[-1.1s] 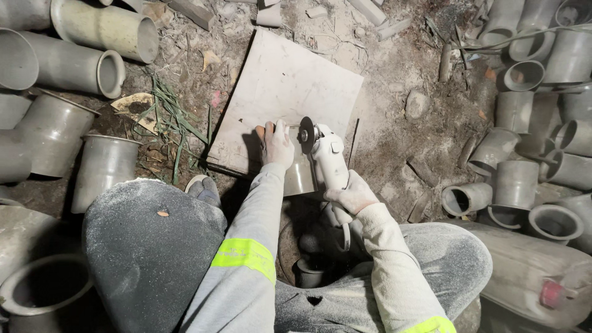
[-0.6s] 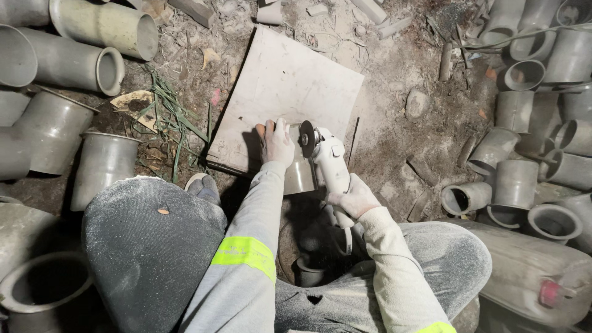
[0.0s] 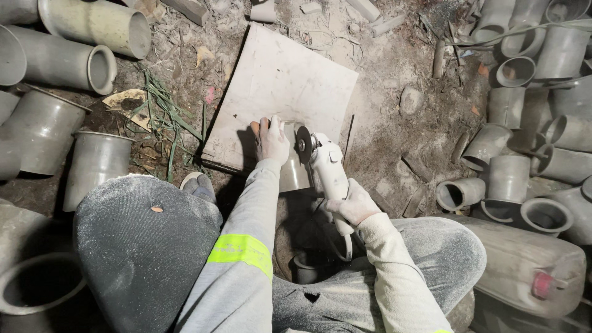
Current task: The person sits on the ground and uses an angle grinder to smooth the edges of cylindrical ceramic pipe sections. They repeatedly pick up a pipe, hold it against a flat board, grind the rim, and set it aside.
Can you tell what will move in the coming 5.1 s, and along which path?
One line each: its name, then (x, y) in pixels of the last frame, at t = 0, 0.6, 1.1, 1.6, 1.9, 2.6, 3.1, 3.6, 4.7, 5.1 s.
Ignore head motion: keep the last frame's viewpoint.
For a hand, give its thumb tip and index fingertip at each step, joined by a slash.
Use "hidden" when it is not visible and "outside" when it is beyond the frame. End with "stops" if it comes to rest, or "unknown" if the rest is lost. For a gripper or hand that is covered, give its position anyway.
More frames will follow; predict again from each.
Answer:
white angle grinder: (329, 174) (331, 183) (334, 190) (337, 199) (338, 202) (332, 197) (330, 196) (330, 192) (328, 184) (338, 172)
short grey flanged pipe section: (290, 161) (291, 160) (291, 160) (291, 161) (291, 161) (198, 103) hidden hidden hidden hidden
short grey flanged pipe section: (97, 167) (97, 167) (97, 167) (97, 167) (97, 167) (97, 167) (97, 167) (97, 167) (190, 103) (276, 174)
left hand: (285, 123)/(283, 117) (285, 122)/(282, 117) (285, 121)/(284, 117) (285, 123)/(283, 117) (285, 121)/(283, 115) (180, 84)/(165, 101) (453, 113)/(496, 101) (125, 219)/(122, 190) (175, 33)/(181, 23) (294, 132)/(289, 130)
right hand: (330, 205)/(340, 189) (331, 214)/(341, 198) (334, 225)/(344, 207) (337, 236)/(345, 214) (340, 240)/(348, 219) (330, 228)/(332, 214) (328, 218)/(337, 196) (328, 220)/(333, 197) (324, 211)/(326, 201) (330, 201)/(342, 192)

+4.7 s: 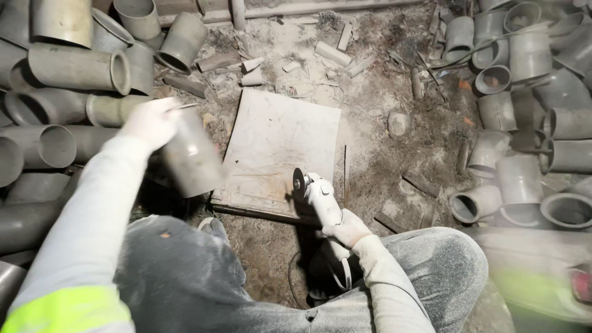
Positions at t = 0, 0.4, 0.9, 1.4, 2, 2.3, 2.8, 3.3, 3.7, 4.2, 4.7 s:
white angle grinder: (325, 207) (333, 196) (325, 187) (322, 182) (320, 183) (320, 184) (319, 186) (319, 189) (320, 192) (320, 198) (321, 202)
short grey flanged pipe section: (190, 153) (273, 203) (281, 196) stops
left hand: (179, 107)/(183, 100) (287, 167)/(283, 167) (277, 161)/(274, 161) (284, 164)/(281, 165) (285, 166)/(282, 167) (285, 167)/(282, 167) (285, 166)/(281, 166) stops
right hand: (324, 233)/(326, 224) (329, 223)/(341, 214) (321, 214)/(332, 204) (317, 209)/(327, 201) (316, 209)/(325, 200) (315, 210)/(324, 200) (315, 211)/(324, 202) (316, 214)/(324, 203) (316, 218)/(325, 207) (318, 224)/(323, 216) (319, 229)/(327, 216)

